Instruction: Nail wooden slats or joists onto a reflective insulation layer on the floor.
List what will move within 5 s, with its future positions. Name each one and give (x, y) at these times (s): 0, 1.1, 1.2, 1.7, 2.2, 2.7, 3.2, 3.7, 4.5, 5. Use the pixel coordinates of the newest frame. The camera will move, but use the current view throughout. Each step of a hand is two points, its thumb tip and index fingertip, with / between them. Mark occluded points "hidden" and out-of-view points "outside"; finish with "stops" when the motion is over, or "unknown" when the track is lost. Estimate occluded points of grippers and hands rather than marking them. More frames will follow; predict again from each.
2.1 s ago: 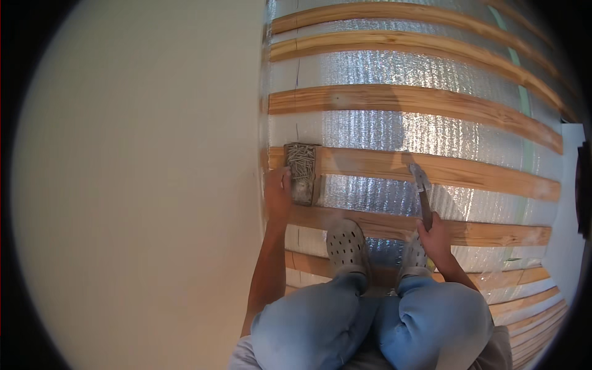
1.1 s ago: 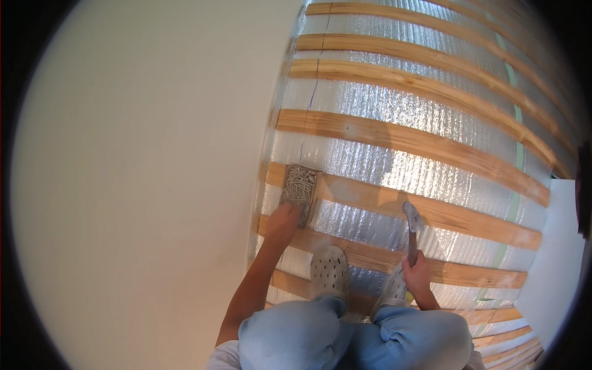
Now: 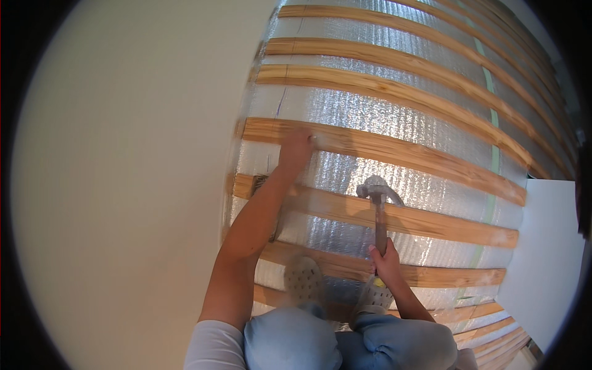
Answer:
claw hammer: (380, 217) (362, 186) (360, 171) (337, 158) (355, 188) (357, 197) (355, 198) (354, 198) (395, 121) (372, 112)
left hand: (314, 139)/(310, 137) (284, 148)/(280, 131) (288, 147)/(284, 130) (288, 147)/(286, 130) (271, 178)/(273, 169) (277, 195)/(277, 191) (311, 136)/(310, 133) (314, 135)/(314, 132) (307, 139)/(305, 131) (271, 152)/(267, 130)
right hand: (370, 248)/(375, 247) (368, 220)/(371, 226) (367, 205)/(367, 215) (348, 181)/(353, 190) (364, 212)/(370, 216) (364, 223)/(368, 231) (361, 225)/(365, 232) (361, 225)/(365, 227) (377, 186)/(372, 179) (366, 170)/(361, 171)

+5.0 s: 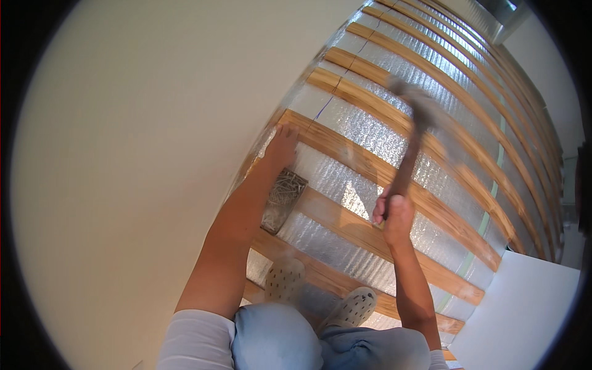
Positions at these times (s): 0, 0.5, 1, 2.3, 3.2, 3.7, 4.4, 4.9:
claw hammer: (413, 151) (389, 171) (434, 207) (429, 238) (454, 239) (450, 237) (449, 238) (454, 239)
left hand: (291, 150)/(295, 127) (289, 149)/(294, 127) (294, 148)/(298, 126) (297, 141)/(294, 122) (316, 120)/(306, 101) (302, 97)/(311, 71) (302, 100)/(312, 75) (314, 105)/(313, 78)
right hand: (393, 196)/(383, 196) (376, 206)/(374, 209) (405, 214)/(391, 205) (426, 261)/(424, 273) (461, 256)/(467, 266) (452, 256)/(458, 266) (450, 258)/(456, 265) (458, 261)/(465, 268)

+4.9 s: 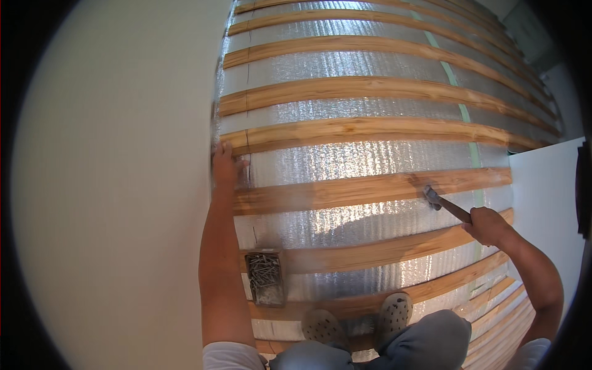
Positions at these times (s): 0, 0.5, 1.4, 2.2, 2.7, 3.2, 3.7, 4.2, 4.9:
claw hammer: (450, 207) (447, 205) (450, 205) (450, 207) (429, 211) (440, 335) outside outside hidden
small box of nails: (265, 277) (265, 277) (264, 266) (266, 268) (275, 281) outside hidden hidden hidden
left hand: (246, 165)/(228, 143) (240, 164)/(225, 147) (283, 264)/(238, 255) (286, 276)/(242, 262) (291, 287)/(248, 263) outside unknown
right hand: (465, 228)/(476, 228) (462, 223)/(471, 225) (463, 222)/(470, 228) (469, 228)/(471, 226) (440, 233)/(431, 214) (440, 358)/(441, 359) unknown

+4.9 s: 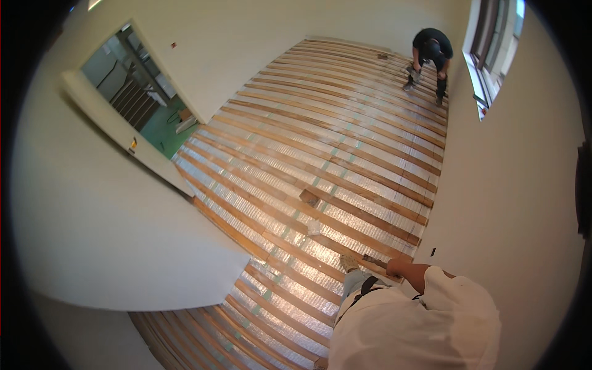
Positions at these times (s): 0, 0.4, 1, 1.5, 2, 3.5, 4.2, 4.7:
claw hammer: (378, 263) (388, 253) (382, 234) (352, 270) (350, 242) (318, 138) (335, 96) (294, 110)
small box of nails: (321, 364) (286, 337) (262, 292) (236, 244) (245, 210) hidden hidden (263, 73)
left hand: (313, 340)/(291, 343) (301, 318)/(278, 316) (270, 278)/(252, 271) (242, 241)/(227, 233) (252, 208)/(241, 207) unknown
right hand: (391, 272)/(392, 271) (395, 262)/(397, 264) (380, 250)/(383, 253) (345, 282)/(348, 286) (346, 251)/(348, 253) (308, 142)/(309, 145) (326, 97)/(325, 101) (285, 109)/(284, 111)

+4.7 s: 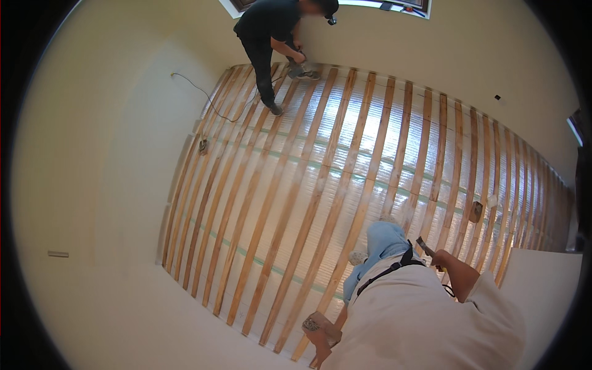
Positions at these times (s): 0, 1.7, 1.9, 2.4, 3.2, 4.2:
claw hammer: (428, 251) (419, 237) (421, 236) (423, 242) (424, 234) (423, 204)
small box of nails: (319, 328) (317, 306) (316, 302) (319, 303) (330, 311) hidden
left hand: (325, 321)/(301, 323) (339, 308)/(317, 302) (344, 305)/(323, 297) (338, 303)/(317, 295) (344, 310)/(322, 307) unknown
right hand: (431, 265)/(434, 265) (421, 252)/(423, 254) (423, 251)/(424, 253) (423, 256)/(425, 257) (427, 250)/(430, 251) (429, 218)/(431, 220)

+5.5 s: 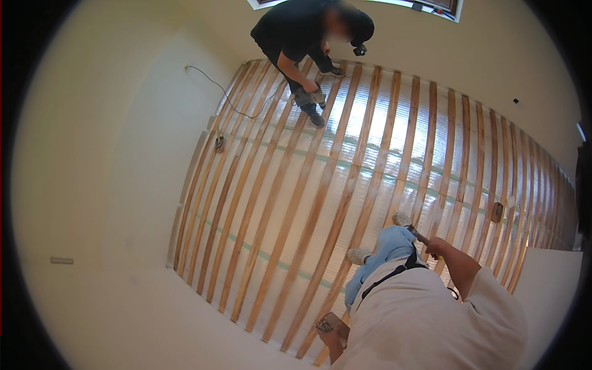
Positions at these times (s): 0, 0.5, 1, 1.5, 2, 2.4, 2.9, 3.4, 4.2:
claw hammer: (422, 239) (408, 251) (373, 227) (323, 207) (383, 255) (351, 270) (337, 263) (342, 266) (341, 258)
small box of nails: (331, 327) (317, 325) (287, 332) (255, 310) (240, 290) (234, 280) (224, 275) (228, 281) (232, 280)
left hand: (341, 325)/(318, 324) (324, 321)/(304, 320) (297, 318)/(277, 318) (261, 312)/(242, 310) (247, 292)/(230, 282) (241, 282)/(228, 269) (233, 279)/(223, 267) (234, 286)/(224, 275) (239, 285)/(226, 274)
right hand: (427, 253)/(430, 253) (415, 263)/(418, 264) (375, 241)/(377, 242) (328, 220)/(332, 223) (375, 264)/(374, 265) (347, 282)/(349, 284) (331, 275)/(334, 278) (336, 278)/(339, 280) (336, 271)/(340, 274)

